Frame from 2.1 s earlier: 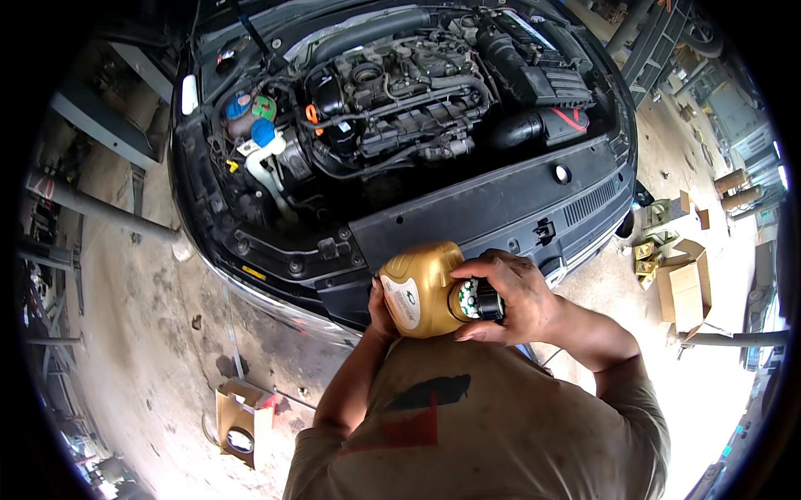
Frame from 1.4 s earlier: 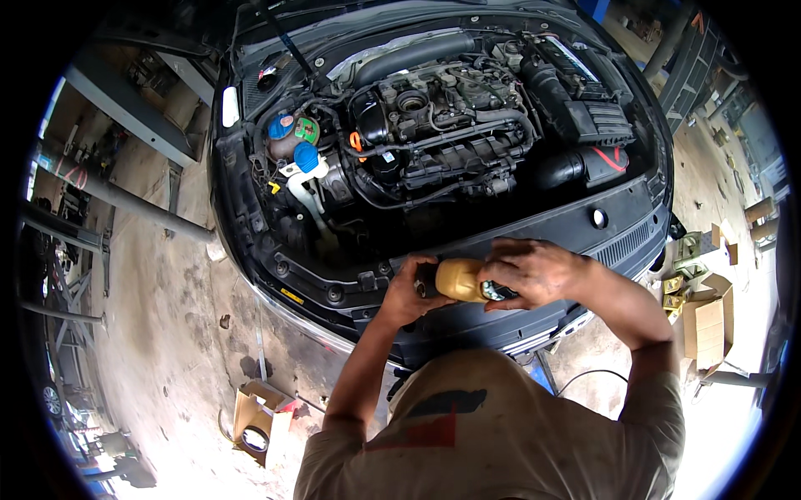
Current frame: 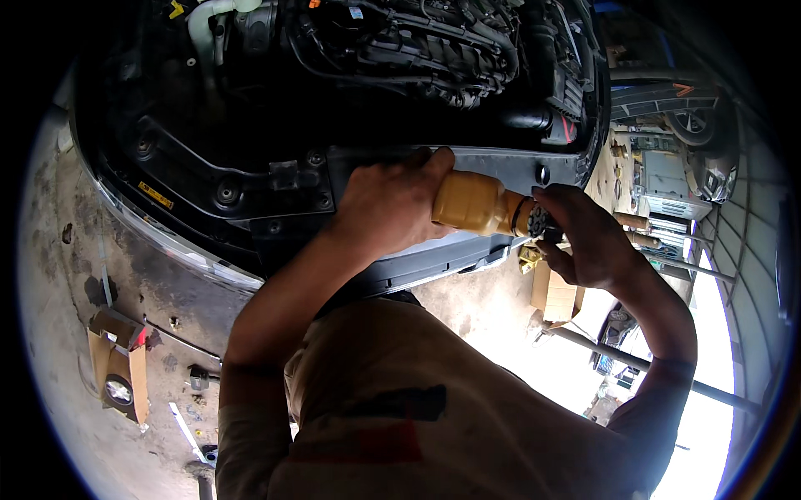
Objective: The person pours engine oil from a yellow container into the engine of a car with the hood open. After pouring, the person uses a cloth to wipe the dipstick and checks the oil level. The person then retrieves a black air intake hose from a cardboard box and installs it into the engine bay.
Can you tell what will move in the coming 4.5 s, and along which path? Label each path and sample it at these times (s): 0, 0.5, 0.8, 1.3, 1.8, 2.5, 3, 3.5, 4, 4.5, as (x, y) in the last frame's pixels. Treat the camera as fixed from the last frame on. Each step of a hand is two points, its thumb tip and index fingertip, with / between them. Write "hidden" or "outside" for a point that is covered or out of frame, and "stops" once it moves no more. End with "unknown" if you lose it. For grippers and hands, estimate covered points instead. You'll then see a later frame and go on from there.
yellow engine oil bottle: (476, 204) (477, 204) (479, 199) (483, 203) (483, 207) (468, 209) (463, 211) (459, 208) (457, 207) (452, 208)
black bottle cap with white liner: (551, 225) (544, 226) (545, 225) hidden hidden (542, 227) (583, 227) (592, 245) (595, 245) (597, 253)
left hand: (448, 224)/(440, 171) (451, 222)/(441, 168) (449, 216)/(443, 165) (449, 223)/(451, 157) (449, 215)/(453, 159) (443, 226)/(443, 178) (430, 226)/(440, 170) (433, 223)/(441, 177) (434, 223)/(439, 173) (427, 227)/(436, 170)
right hand: (542, 243)/(536, 191) (546, 238)/(529, 192) (547, 233)/(516, 194) (524, 263)/(509, 199) (518, 230)/(530, 225) (510, 247)/(536, 196) (564, 253)/(569, 205) (614, 203)/(579, 214) (626, 217)/(600, 218) (625, 237)/(596, 225)

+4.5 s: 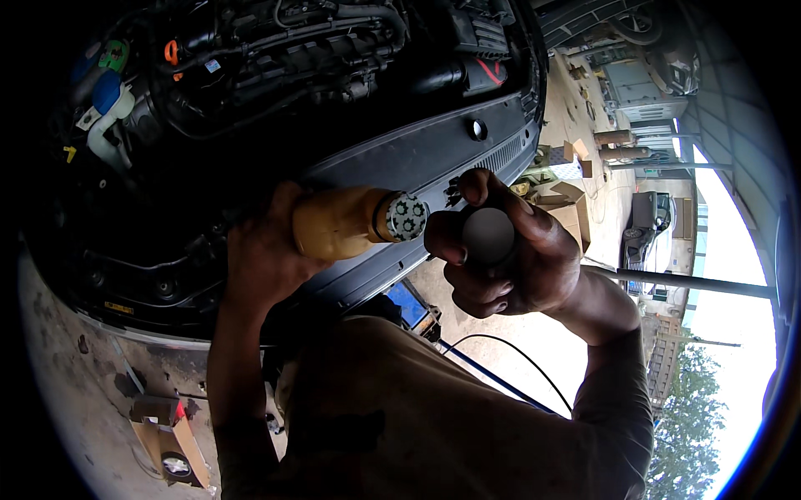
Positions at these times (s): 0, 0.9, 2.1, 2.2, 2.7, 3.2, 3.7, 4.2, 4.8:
yellow engine oil bottle: (347, 222) (362, 215) (362, 217) (360, 214) (363, 219) (362, 220) (350, 225) (333, 224) (320, 219)
black bottle cap with white liner: (488, 236) (442, 223) (426, 221) (426, 217) (418, 225) (413, 223) (415, 215) (420, 173) (439, 166)
left hand: (332, 250)/(312, 194) (339, 239)/(308, 189) (338, 235)/(309, 176) (336, 232)/(307, 175) (342, 233)/(312, 177) (342, 244)/(314, 185) (340, 241)/(311, 191) (324, 253)/(304, 194) (334, 246)/(301, 201)
right hand: (531, 198)/(476, 198) (459, 233)/(429, 221) (456, 222)/(398, 199) (454, 218)/(395, 196) (445, 241)/(394, 205) (436, 253)/(406, 202) (428, 248)/(408, 184) (416, 185)/(428, 166) (417, 236)/(401, 195)

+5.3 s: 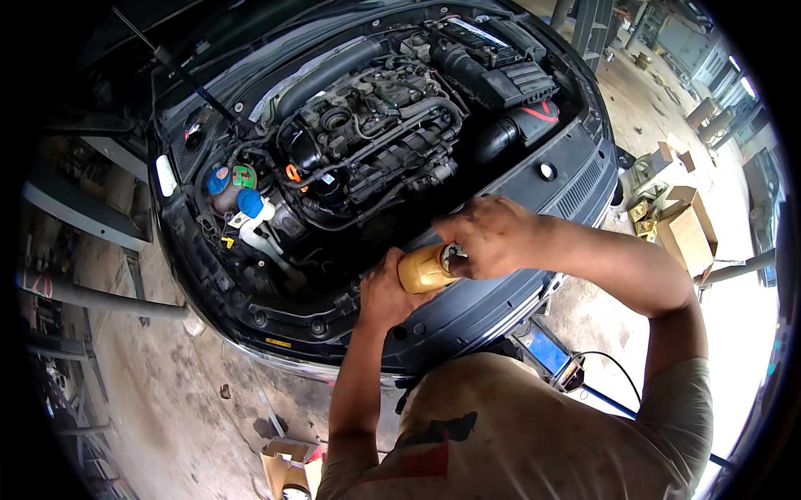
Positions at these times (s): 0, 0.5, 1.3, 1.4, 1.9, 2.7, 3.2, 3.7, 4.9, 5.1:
yellow engine oil bottle: (423, 269) (420, 272) (424, 269) (426, 270) (422, 270) (427, 268) (427, 268) (430, 270) (398, 139) (390, 127)
left hand: (439, 287)/(405, 264) (439, 288)/(406, 264) (438, 287)/(408, 263) (439, 287)/(409, 263) (437, 287)/(406, 264) (437, 287)/(405, 264) (439, 284)/(406, 263) (440, 289)/(408, 261) (401, 148)/(358, 144) (385, 143)/(358, 133)
right hand: (458, 257)/(443, 232) (448, 263)/(434, 238) (457, 254)/(463, 247) (462, 254)/(474, 255) (459, 256)/(473, 248) (465, 257)/(489, 273) (459, 273)/(467, 282) (524, 335)/(524, 321) (452, 142)/(416, 136) (433, 122)/(400, 124)

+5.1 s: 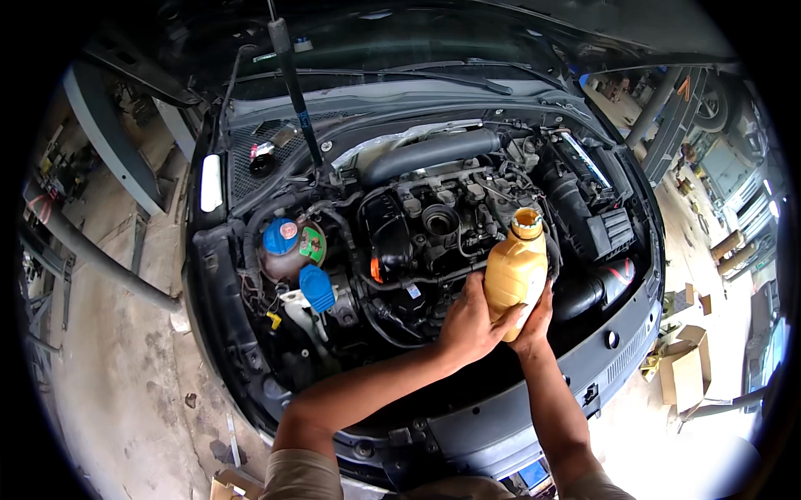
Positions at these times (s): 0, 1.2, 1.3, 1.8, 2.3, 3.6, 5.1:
yellow engine oil bottle: (516, 275) (490, 258) stops
left hand: (519, 309)/(489, 277) (472, 301)/(449, 243) (472, 299)/(450, 243) (465, 295)/(453, 242) (459, 297)/(453, 243) (457, 298)/(453, 244) (458, 299)/(457, 248)
right hand: (551, 279)/(515, 264) (535, 258)/(504, 262) (535, 257)/(504, 262) (534, 257)/(505, 261) (530, 256)/(503, 261) (529, 255)/(501, 258) (536, 257)/(506, 260)

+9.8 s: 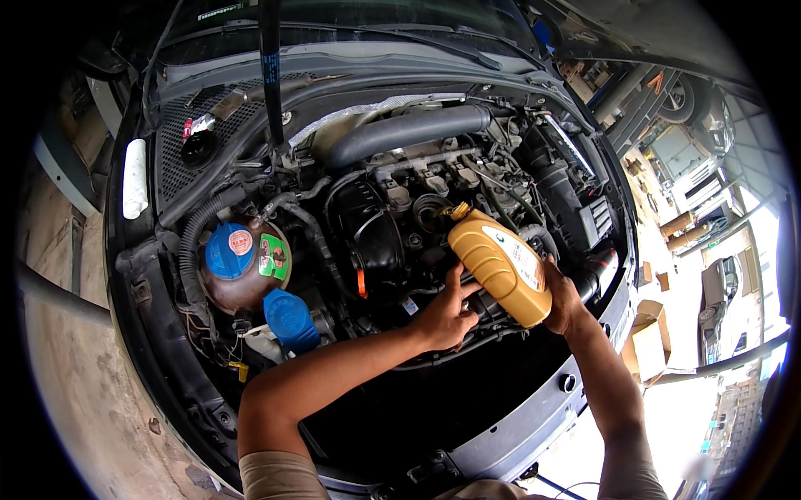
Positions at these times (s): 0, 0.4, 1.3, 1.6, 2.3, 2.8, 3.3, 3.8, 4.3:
yellow engine oil bottle: (501, 266) (501, 266) (500, 262) (499, 259) (497, 254) (492, 247) (512, 332) outside outside
black bottle cap with white liner: (567, 382) (567, 382) (567, 382) (567, 382) (567, 382) (567, 382) (567, 382) (552, 375) (649, 468)
left hand: (468, 316)/(463, 258) (467, 316)/(462, 259) (468, 315)/(462, 256) (470, 311)/(461, 249) (469, 310)/(460, 244) (492, 296)/(475, 246) (512, 373)/(491, 312) outside outside
right hand: (548, 257)/(518, 259) (547, 257)/(518, 260) (548, 255)/(520, 257) (548, 253)/(518, 256) (543, 251)/(509, 256) (535, 259)/(501, 258) (554, 363)/(539, 333) (544, 384)/(557, 363) (639, 479)/(662, 457)

